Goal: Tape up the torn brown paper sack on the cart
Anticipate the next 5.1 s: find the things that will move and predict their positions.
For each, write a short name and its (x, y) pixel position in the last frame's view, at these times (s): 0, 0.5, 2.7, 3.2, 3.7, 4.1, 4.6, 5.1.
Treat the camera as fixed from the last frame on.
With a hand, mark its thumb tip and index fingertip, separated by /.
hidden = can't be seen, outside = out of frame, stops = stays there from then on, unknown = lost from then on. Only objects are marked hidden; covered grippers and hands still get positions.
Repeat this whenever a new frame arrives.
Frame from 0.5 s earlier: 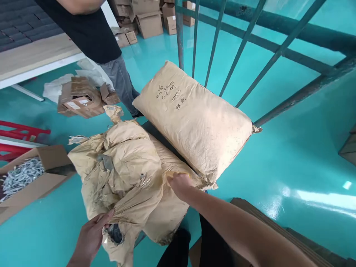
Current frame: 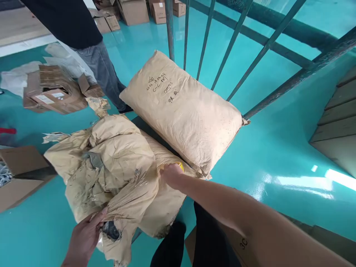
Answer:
yellow tape dispenser: (174, 168) (171, 168) hidden hidden (65, 156) (82, 141) (88, 129) (144, 122)
torn brown paper sack: hidden (106, 173) (5, 250) (5, 250) (113, 190) (93, 188) (96, 177) (92, 160)

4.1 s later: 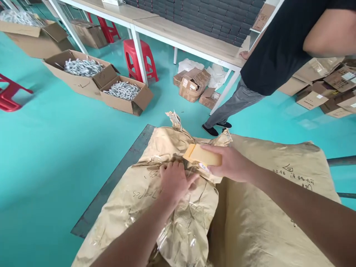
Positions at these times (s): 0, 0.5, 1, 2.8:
yellow tape dispenser: (203, 157) (217, 154) (250, 192) (183, 182)
torn brown paper sack: (161, 202) (175, 198) (194, 187) (163, 169)
left hand: (196, 173)/(184, 174) (213, 206)/(214, 176) (199, 193)/(205, 177) (174, 157)/(172, 162)
right hand: (209, 164)/(201, 144) (225, 165)/(214, 144) (259, 209)/(248, 185) (166, 192)/(166, 185)

